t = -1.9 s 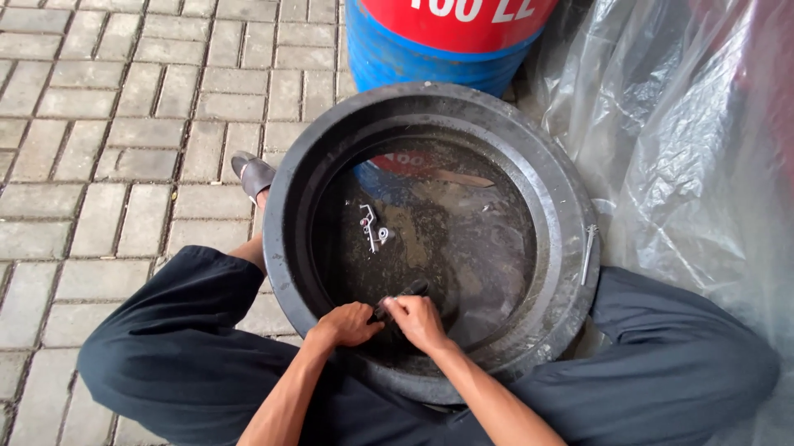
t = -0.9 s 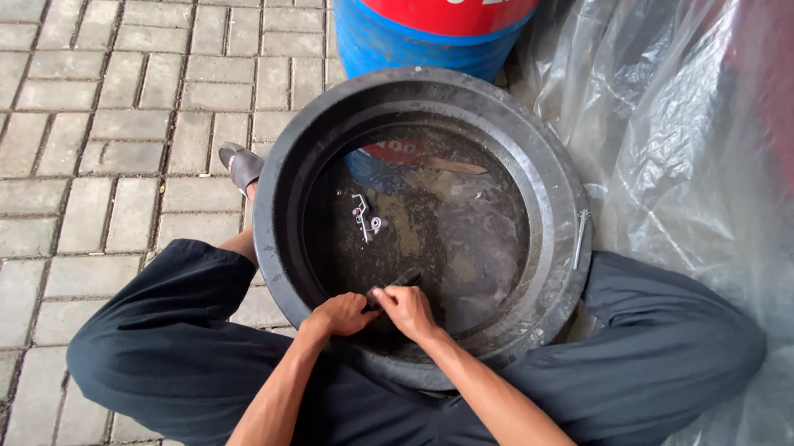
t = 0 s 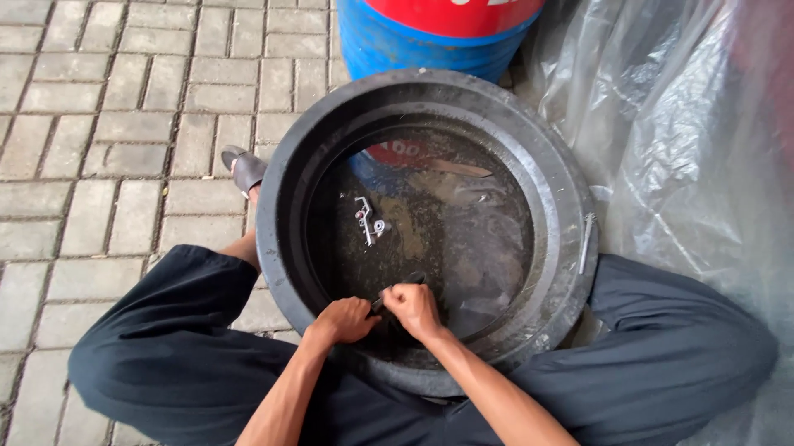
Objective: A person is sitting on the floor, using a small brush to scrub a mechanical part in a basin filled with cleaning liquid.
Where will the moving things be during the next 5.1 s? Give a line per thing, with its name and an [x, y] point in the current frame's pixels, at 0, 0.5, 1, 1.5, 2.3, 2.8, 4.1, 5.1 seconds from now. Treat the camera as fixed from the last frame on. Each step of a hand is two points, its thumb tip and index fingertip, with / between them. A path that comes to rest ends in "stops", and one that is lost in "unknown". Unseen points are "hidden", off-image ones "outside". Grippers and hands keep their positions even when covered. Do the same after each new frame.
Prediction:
small brownish scrubbing pad: [383, 294] [377, 293] [375, 294] [386, 286] [401, 269] [403, 272] [387, 291] [384, 295]
left hand: [378, 319]/[359, 316] [378, 317]/[359, 315] [375, 317]/[359, 314] [375, 315]/[359, 314] [388, 299]/[371, 305] [373, 288]/[366, 310] [376, 315]/[365, 323] [376, 316]/[364, 320]
right hand: [385, 291]/[407, 310] [381, 294]/[390, 307] [376, 295]/[386, 309] [389, 287]/[400, 298] [404, 272]/[407, 265] [407, 276]/[405, 265] [380, 301]/[379, 297] [378, 301]/[376, 300]

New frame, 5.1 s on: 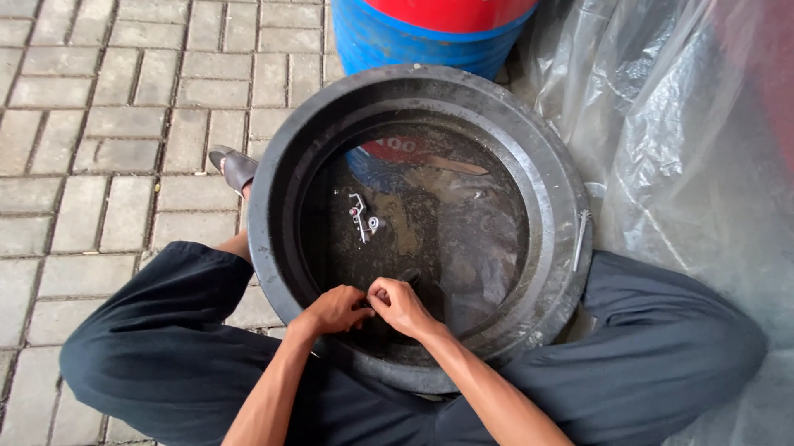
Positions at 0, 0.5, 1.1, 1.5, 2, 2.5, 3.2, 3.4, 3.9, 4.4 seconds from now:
right hand: [372, 301]/[370, 300] [388, 293]/[390, 287] [388, 292]/[385, 289] [386, 292]/[386, 288] [388, 294]/[385, 273] [377, 310]/[370, 302] [378, 310]/[371, 307] [378, 308]/[369, 304] [385, 297]/[377, 298] [373, 310]/[368, 313]

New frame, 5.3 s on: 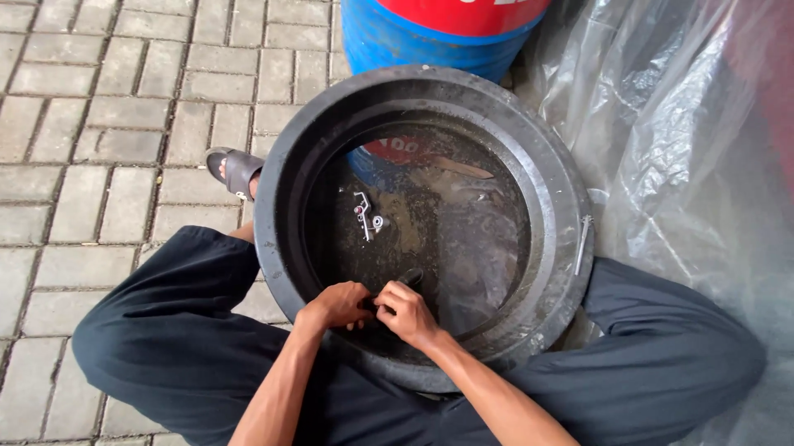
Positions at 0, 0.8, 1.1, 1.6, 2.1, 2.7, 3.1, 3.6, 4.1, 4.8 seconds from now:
right hand: [382, 303]/[377, 305] [391, 296]/[387, 298] [391, 294]/[388, 296] [389, 294]/[383, 296] [376, 303]/[371, 308] [381, 304]/[375, 307] [392, 295]/[387, 296] [388, 299]/[382, 302] [380, 304]/[374, 306] [397, 292]/[389, 293]

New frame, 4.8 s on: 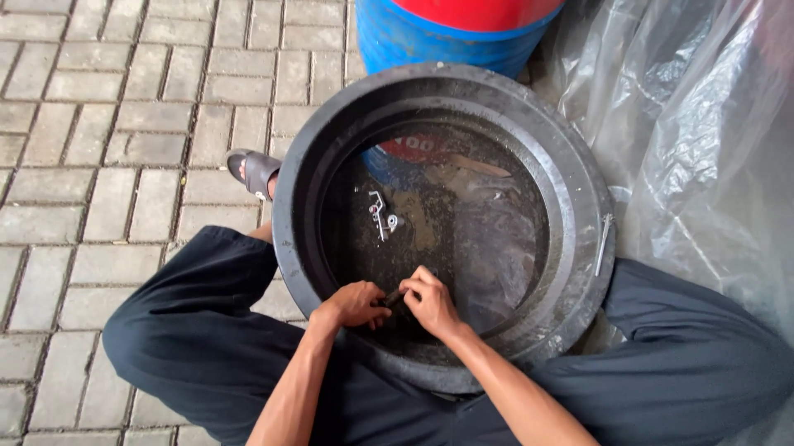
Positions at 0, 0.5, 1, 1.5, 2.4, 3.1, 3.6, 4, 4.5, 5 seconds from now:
right hand: [410, 291]/[402, 292] [400, 295]/[393, 297] [391, 302]/[384, 305] [407, 291]/[400, 292] [396, 295]/[392, 298] [387, 299]/[382, 300] [388, 295]/[382, 296] [389, 294]/[385, 294] [410, 290]/[410, 290] [400, 294]/[402, 292]

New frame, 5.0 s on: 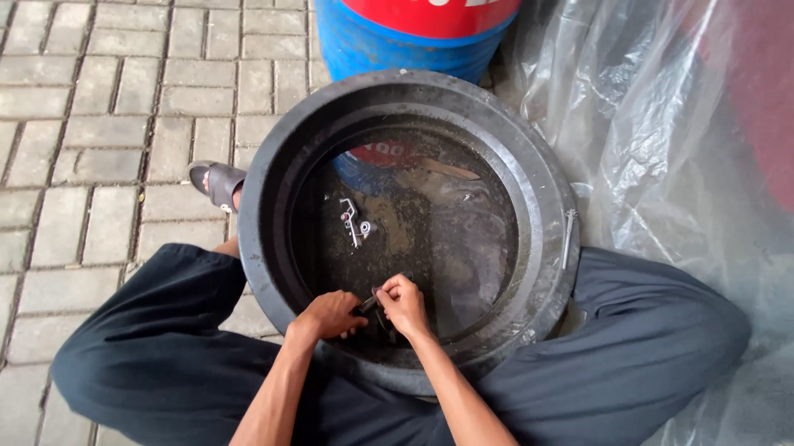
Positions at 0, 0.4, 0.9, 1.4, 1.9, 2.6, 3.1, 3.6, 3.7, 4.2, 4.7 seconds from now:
left hand: [370, 331]/[349, 327] [369, 329]/[348, 320] [366, 327]/[346, 316] [369, 322]/[350, 309] [376, 320]/[349, 308] [371, 314]/[353, 313] [370, 319]/[352, 318] [371, 316]/[350, 316] [371, 312]/[350, 313] [374, 297]/[358, 308] [375, 295]/[366, 314]
right hand: [381, 295]/[383, 294] [377, 293]/[383, 292] [370, 294]/[384, 291] [381, 283]/[390, 287] [377, 291]/[385, 293] [376, 300]/[383, 304] [373, 290]/[381, 289] [376, 301]/[383, 300] [380, 300]/[387, 298] [402, 279]/[397, 283] [387, 288]/[394, 277]

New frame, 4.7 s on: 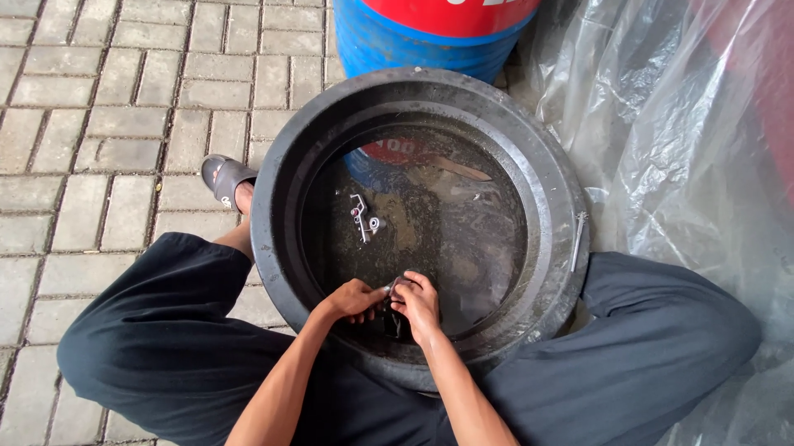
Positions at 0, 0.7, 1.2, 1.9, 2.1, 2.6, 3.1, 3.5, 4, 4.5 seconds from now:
small brownish scrubbing pad: [401, 282] [380, 290] [381, 290] [379, 290] [380, 288] [377, 287] [383, 295] [378, 307] [388, 290] [386, 293]
left hand: [385, 293]/[375, 311] [379, 311]/[364, 322] [375, 306]/[359, 319] [376, 313]/[361, 317] [377, 312]/[357, 311] [378, 315]/[359, 317] [378, 315]/[361, 317] [378, 311]/[355, 313] [375, 313]/[361, 312] [377, 312]/[362, 313]
right hand: [397, 286]/[405, 275] [379, 291]/[386, 294] [381, 294]/[387, 298] [380, 293]/[384, 298] [380, 288]/[386, 292] [377, 287]/[384, 290] [381, 299]/[386, 303] [376, 309]/[380, 313] [386, 291]/[394, 286] [384, 303]/[382, 298]

